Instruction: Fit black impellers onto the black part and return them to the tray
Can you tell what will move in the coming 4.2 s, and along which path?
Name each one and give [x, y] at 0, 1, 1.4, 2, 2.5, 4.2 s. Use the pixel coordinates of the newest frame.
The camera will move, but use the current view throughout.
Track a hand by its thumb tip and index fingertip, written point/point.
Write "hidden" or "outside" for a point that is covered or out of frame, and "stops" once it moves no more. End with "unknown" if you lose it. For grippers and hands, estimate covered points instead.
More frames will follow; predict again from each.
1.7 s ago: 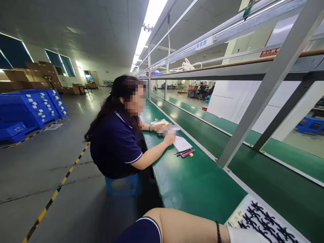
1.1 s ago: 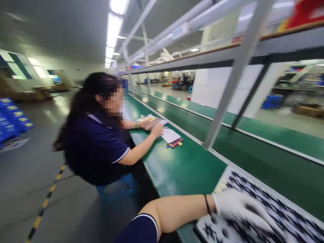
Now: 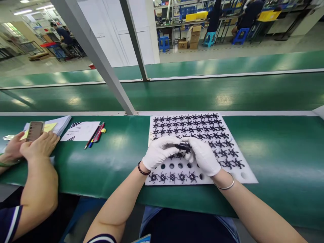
black finned impeller: [183, 146] [177, 144] [177, 143] [191, 143] [201, 175] [198, 178]
left hand: [179, 150]/[179, 143] [179, 147]/[176, 141] [173, 138]/[175, 139] [147, 122]/[147, 120] [143, 125]/[144, 122] [144, 125]/[145, 123]
right hand: [190, 137]/[180, 141] [180, 147]/[180, 137] [181, 147]/[179, 138] [197, 144]/[197, 134] [215, 180]/[205, 170] [222, 167]/[219, 162]

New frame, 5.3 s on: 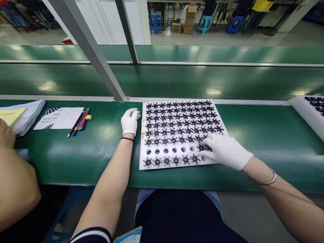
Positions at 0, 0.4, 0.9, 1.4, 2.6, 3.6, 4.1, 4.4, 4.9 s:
black finned impeller: [201, 147] [202, 146] [184, 133] [175, 130] [173, 130] [174, 135] [175, 132] [176, 133] [178, 134]
left hand: [136, 111]/[137, 110] [133, 109]/[135, 108] [176, 142]/[183, 129] [176, 134]/[177, 126] [174, 134]/[173, 128] [177, 142]/[178, 129] [178, 137]/[177, 127] [177, 139]/[176, 126] [176, 134]/[175, 130]
right hand: [201, 151]/[206, 145] [201, 148]/[208, 147] [190, 131]/[193, 133] [179, 134]/[178, 123] [176, 139]/[178, 125] [177, 140]/[174, 140] [177, 138]/[175, 126] [179, 137]/[173, 139] [176, 139]/[174, 128]

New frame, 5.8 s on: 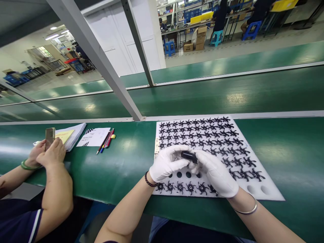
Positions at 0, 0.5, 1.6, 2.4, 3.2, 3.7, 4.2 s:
left hand: [188, 162]/[189, 149] [187, 155]/[186, 146] [188, 159]/[186, 150] [190, 161]/[187, 149] [190, 160]/[188, 151] [191, 159]/[189, 150] [188, 161]/[190, 151]
right hand: [197, 152]/[190, 162] [201, 149]/[190, 164] [194, 154]/[188, 147] [195, 152]/[188, 163] [197, 151]/[192, 165] [201, 149]/[195, 164] [202, 154]/[188, 152]

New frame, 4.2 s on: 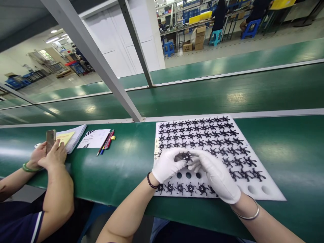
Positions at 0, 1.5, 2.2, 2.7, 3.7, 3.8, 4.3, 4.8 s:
right hand: [201, 154]/[188, 153] [188, 162]/[189, 148] [189, 161]/[186, 150] [194, 163]/[185, 154] [191, 161]/[189, 160] [189, 163]/[187, 155] [195, 155]/[194, 164] [191, 161]/[189, 146]

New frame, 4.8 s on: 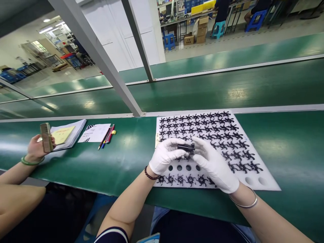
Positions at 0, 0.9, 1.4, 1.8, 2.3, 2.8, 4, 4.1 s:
black finned impeller: [186, 147] [187, 149] [187, 150] [187, 155] [187, 154] [187, 150] hidden hidden
left hand: [186, 154]/[185, 144] [190, 156]/[186, 146] [191, 156]/[186, 147] [188, 163]/[186, 148] [191, 163]/[190, 145] [190, 157]/[186, 141] [158, 125]/[155, 121] [158, 125]/[155, 120]
right hand: [192, 153]/[189, 140] [194, 148]/[189, 152] [192, 149]/[186, 145] [194, 150]/[187, 160] [192, 150]/[185, 156] [189, 156]/[187, 146] unknown

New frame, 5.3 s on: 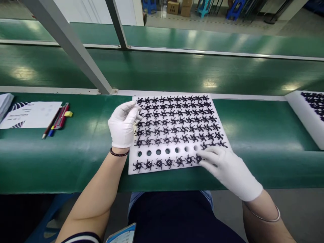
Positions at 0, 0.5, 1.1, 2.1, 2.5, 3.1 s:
black finned impeller: [204, 146] [205, 145] [207, 146] [169, 133] [168, 134] [166, 138]
left hand: [137, 108]/[135, 102] [138, 108]/[137, 104] [139, 111]/[139, 105] [170, 139]/[170, 128] [170, 140]/[170, 129] [172, 142]/[171, 133]
right hand: [204, 156]/[201, 154] [204, 152]/[207, 147] [208, 149]/[214, 147] [173, 138]/[173, 120] [173, 138]/[173, 131] [177, 140]/[174, 139]

